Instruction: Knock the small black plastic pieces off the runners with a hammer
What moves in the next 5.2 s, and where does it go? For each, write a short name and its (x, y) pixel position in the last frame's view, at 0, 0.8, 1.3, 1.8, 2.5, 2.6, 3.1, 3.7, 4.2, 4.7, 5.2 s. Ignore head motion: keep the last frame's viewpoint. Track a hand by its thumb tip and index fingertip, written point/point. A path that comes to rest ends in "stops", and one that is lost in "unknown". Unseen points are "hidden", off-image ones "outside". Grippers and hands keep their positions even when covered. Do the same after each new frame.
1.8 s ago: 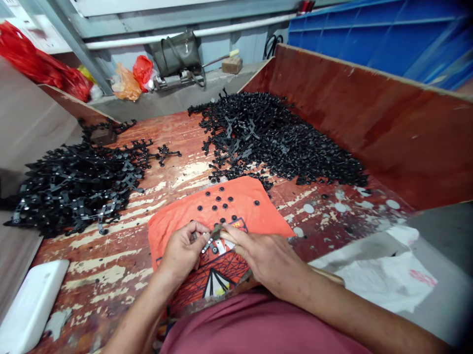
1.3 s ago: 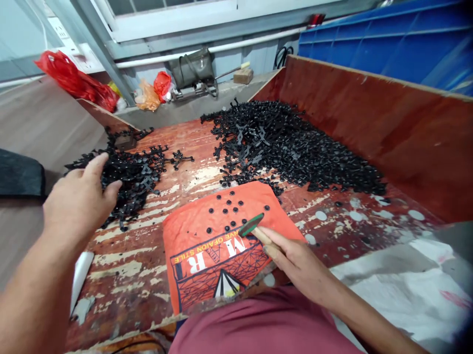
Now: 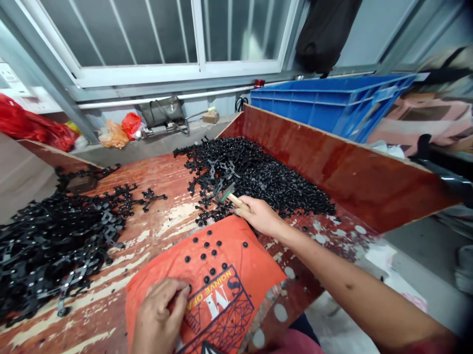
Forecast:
green-headed hammer with wooden handle: (236, 201) (220, 171) (216, 228) (198, 234) (204, 271) (200, 278) (196, 285) (233, 298) (230, 300) (208, 289) (205, 288)
black branched plastic runner: hidden (217, 184) (214, 280) (192, 273) (180, 283) (182, 293) (164, 323) (170, 300) (171, 303) stops
left hand: (187, 290)/(188, 294) (182, 291)/(180, 283) (189, 277)/(185, 257) (197, 280)/(194, 270) (176, 287)/(176, 267) (170, 293)/(161, 259) (169, 287)/(170, 294) (183, 289)/(178, 306) (185, 292)/(180, 314) stops
right hand: (237, 211)/(235, 210) (214, 181)/(213, 179) (206, 248)/(204, 245) (193, 251)/(190, 246) (199, 299)/(193, 295) (198, 303)/(194, 300) (198, 308)/(192, 304) (239, 312)/(227, 304) (236, 311)/(220, 293) (220, 300)/(198, 281) (218, 303)/(197, 282)

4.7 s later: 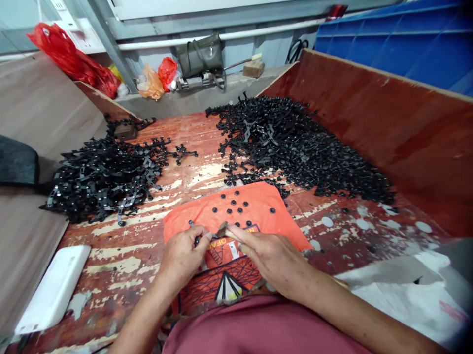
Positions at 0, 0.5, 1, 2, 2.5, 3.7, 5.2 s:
green-headed hammer with wooden handle: (234, 235) (231, 234) (230, 234) (239, 226) (247, 217) (264, 215) (225, 207)
black branched plastic runner: (199, 238) (199, 239) (200, 237) (230, 232) (228, 237) (208, 208) (206, 211)
left hand: (210, 233)/(206, 248) (210, 234)/(206, 249) (209, 235)/(207, 247) (236, 228)/(226, 204) (237, 242)/(235, 216) (215, 207)/(210, 203) (200, 204)/(198, 198)
right hand: (243, 246)/(225, 227) (242, 247)/(225, 227) (238, 244)/(224, 226) (239, 246)/(242, 243) (240, 237)/(238, 232) (262, 226)/(260, 228) (233, 215)/(220, 199)

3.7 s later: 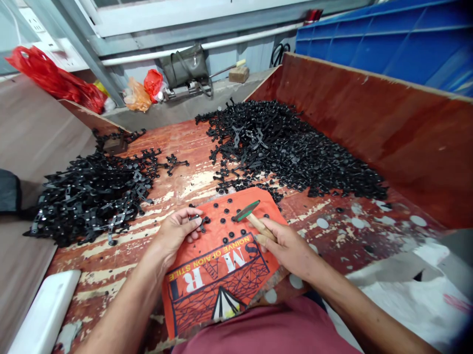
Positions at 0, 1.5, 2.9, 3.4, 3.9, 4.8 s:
green-headed hammer with wooden handle: (257, 223) (217, 218) (261, 250) (261, 250) (250, 240) (238, 241)
black branched plastic runner: (199, 221) (197, 224) (212, 250) (216, 254) (219, 251) (217, 247)
left hand: (206, 219)/(202, 214) (191, 217)/(189, 211) (222, 237)/(215, 234) (221, 239)/(218, 242) (218, 238)/(217, 241) (218, 237)/(220, 229)
right hand: (256, 235)/(254, 237) (225, 225)/(211, 210) (271, 260)/(252, 239) (271, 260)/(252, 239) (260, 251)/(240, 225) (247, 251)/(232, 231)

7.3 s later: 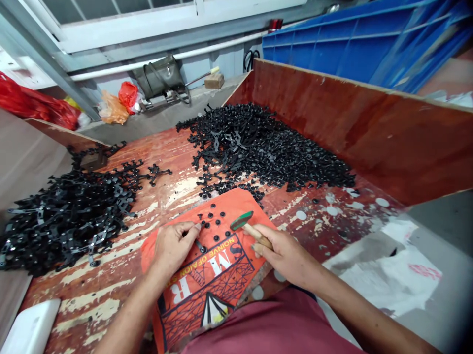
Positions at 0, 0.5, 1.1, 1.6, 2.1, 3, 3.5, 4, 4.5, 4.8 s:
green-headed hammer with wooden handle: (253, 232) (251, 234) (225, 218) (216, 216) (235, 214) (215, 216) (238, 217) (249, 236) (232, 236) (247, 225)
black branched plastic runner: (197, 236) (197, 236) (199, 234) (197, 235) (196, 235) (199, 237) (198, 245) (209, 253) (207, 254) (185, 261)
left hand: (199, 227)/(195, 244) (200, 225)/(192, 244) (201, 227)/(196, 245) (199, 225)/(194, 244) (197, 225)/(193, 242) (201, 226)/(197, 243) (198, 232)/(192, 251) (212, 240)/(201, 260) (211, 240)/(202, 261) (193, 236)/(191, 261)
right hand: (256, 244)/(244, 235) (252, 244)/(244, 239) (235, 227)/(216, 209) (223, 228)/(209, 209) (238, 221)/(224, 202) (223, 225)/(208, 207) (242, 224)/(227, 209) (254, 243)/(242, 226) (240, 242)/(225, 223) (250, 230)/(236, 215)

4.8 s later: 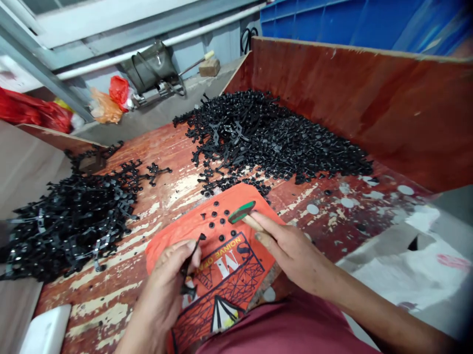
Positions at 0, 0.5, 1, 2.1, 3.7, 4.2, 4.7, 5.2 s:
green-headed hammer with wooden handle: (253, 224) (252, 229) (251, 230) (252, 229) (252, 228) (250, 229) (226, 199) (222, 204)
black branched plastic runner: (188, 267) (182, 280) (182, 283) (209, 269) hidden (206, 229) stops
left hand: (196, 240)/(195, 267) (185, 251)/(176, 285) (188, 256)/(178, 291) (209, 245)/(206, 270) unknown
right hand: (257, 230)/(242, 214) (255, 237)/(240, 221) (256, 237)/(242, 220) (255, 237)/(242, 220) (254, 235)/(240, 219) (253, 233)/(239, 218) (233, 211)/(219, 192) (233, 214)/(216, 195)

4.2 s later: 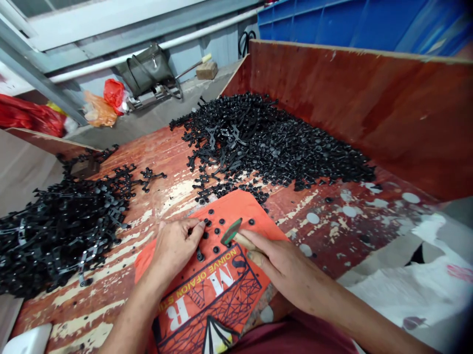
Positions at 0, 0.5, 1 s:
green-headed hammer with wooden handle: (245, 243) (219, 210) (215, 215)
right hand: (248, 248)/(233, 230) (227, 223)/(212, 201) (227, 226)/(209, 205)

